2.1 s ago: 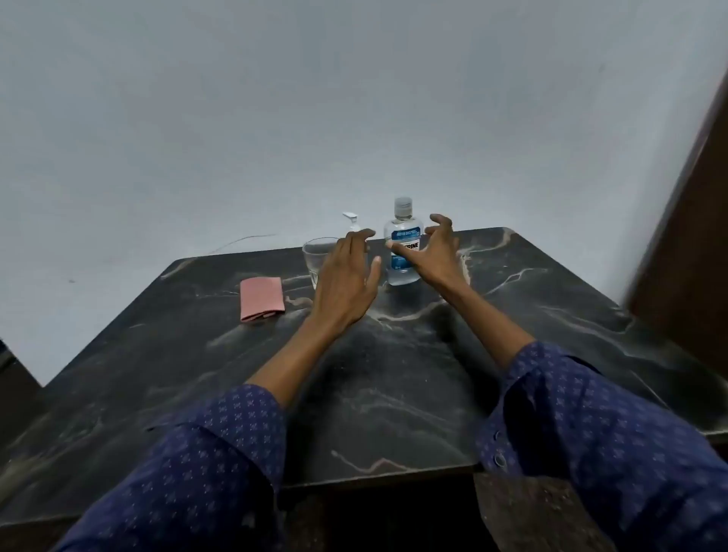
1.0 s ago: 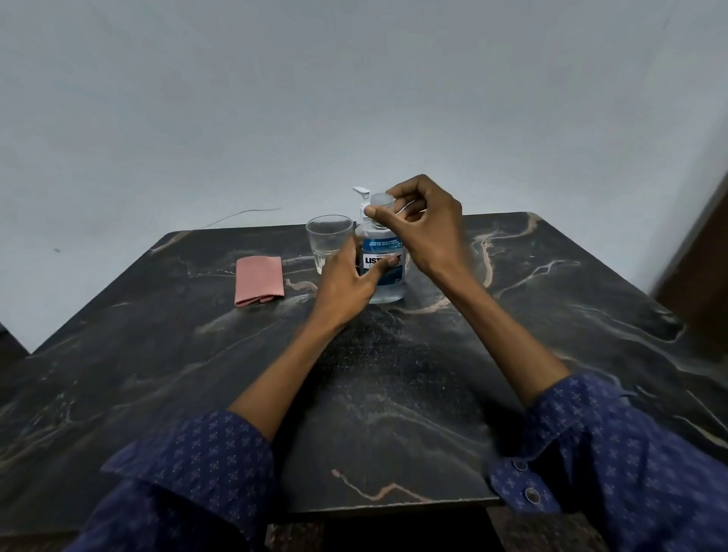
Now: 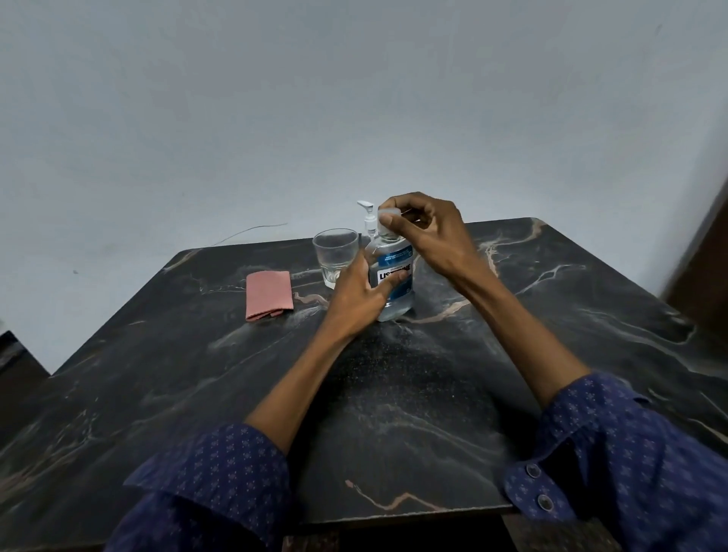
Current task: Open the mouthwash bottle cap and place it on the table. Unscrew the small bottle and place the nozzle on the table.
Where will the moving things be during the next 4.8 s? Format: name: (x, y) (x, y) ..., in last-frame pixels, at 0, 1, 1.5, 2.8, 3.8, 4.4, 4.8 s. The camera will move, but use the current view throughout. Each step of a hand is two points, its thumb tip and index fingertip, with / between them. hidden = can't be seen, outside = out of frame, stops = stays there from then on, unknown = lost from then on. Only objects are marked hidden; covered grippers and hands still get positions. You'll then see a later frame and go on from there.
Listerine mouthwash bottle: (392, 274) (360, 272) (372, 264) (432, 245) hidden (433, 243) (433, 243)
translucent mouthwash cap: (389, 220) (393, 217) (395, 215) (465, 268) stops
small clear bottle: (369, 241) (369, 241) (369, 241) (369, 241) (369, 241) (364, 248) (366, 265)
white pump nozzle: (370, 217) (370, 217) (370, 217) (370, 217) (370, 217) (364, 212) (353, 228)
left hand: (410, 270)/(387, 247) (378, 281)/(379, 259) (393, 274)/(373, 237) (440, 245)/(425, 230) (327, 258)/(337, 262) (339, 254)/(342, 255) (339, 265)/(342, 259)
right hand: (386, 217)/(387, 212) (351, 210)/(390, 223) (392, 219)/(388, 212) (465, 280)/(470, 260) (399, 220)/(395, 209) (366, 265)/(364, 236) (368, 256)/(371, 236)

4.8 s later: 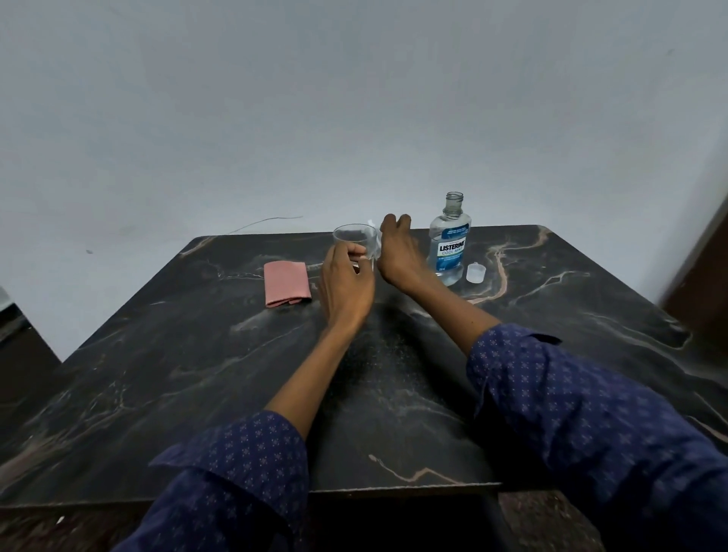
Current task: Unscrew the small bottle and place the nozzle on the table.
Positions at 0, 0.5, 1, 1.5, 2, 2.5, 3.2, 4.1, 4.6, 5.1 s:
small clear bottle: (385, 260) (387, 282) (389, 306) (382, 321) (378, 287) (376, 284) (383, 289) (359, 280) stops
white pump nozzle: (372, 224) (375, 226) (400, 272) (400, 280) (395, 252) (395, 251) (403, 249) (403, 305) (403, 316) (403, 316)
left hand: (360, 258)/(363, 253) (354, 262)/(359, 253) (361, 275)/(365, 271) (403, 304)/(389, 288) (391, 285)/(377, 262) (408, 279)/(390, 288) (404, 284)/(380, 273) (373, 274)/(353, 265) stops
right hand: (385, 252)/(389, 232) (391, 259)/(386, 241) (389, 331)/(389, 289) (413, 260)/(425, 267) (387, 255)/(398, 261) (387, 262)/(381, 262) (392, 259)/(392, 262) (396, 301)/(410, 307) (403, 277)/(421, 297) (423, 253)/(471, 231)

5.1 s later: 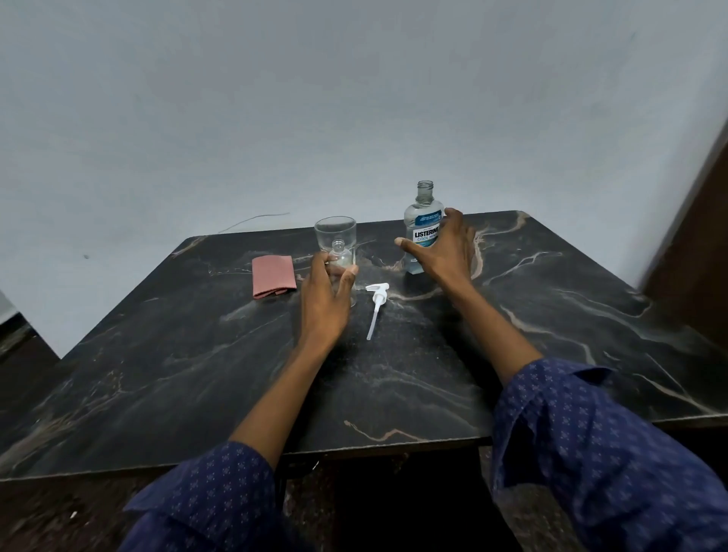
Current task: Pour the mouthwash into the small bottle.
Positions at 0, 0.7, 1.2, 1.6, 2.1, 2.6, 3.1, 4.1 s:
Listerine mouthwash bottle: (423, 231) (407, 242) (407, 245) (403, 245) (405, 241) (407, 239) (404, 232) (401, 229)
left hand: (351, 264)/(334, 256) (351, 261)/(335, 250) (356, 259)/(339, 242) (358, 259)/(342, 240) (357, 262)/(344, 240) (358, 262)/(343, 239) (356, 261)/(340, 242) (352, 264)/(338, 247)
right hand: (398, 240)/(444, 216) (403, 254)/(416, 229) (407, 256)/(408, 231) (407, 260)/(403, 233) (411, 252)/(409, 221) (414, 247)/(409, 220) (413, 242)/(403, 215) (408, 239)/(399, 213)

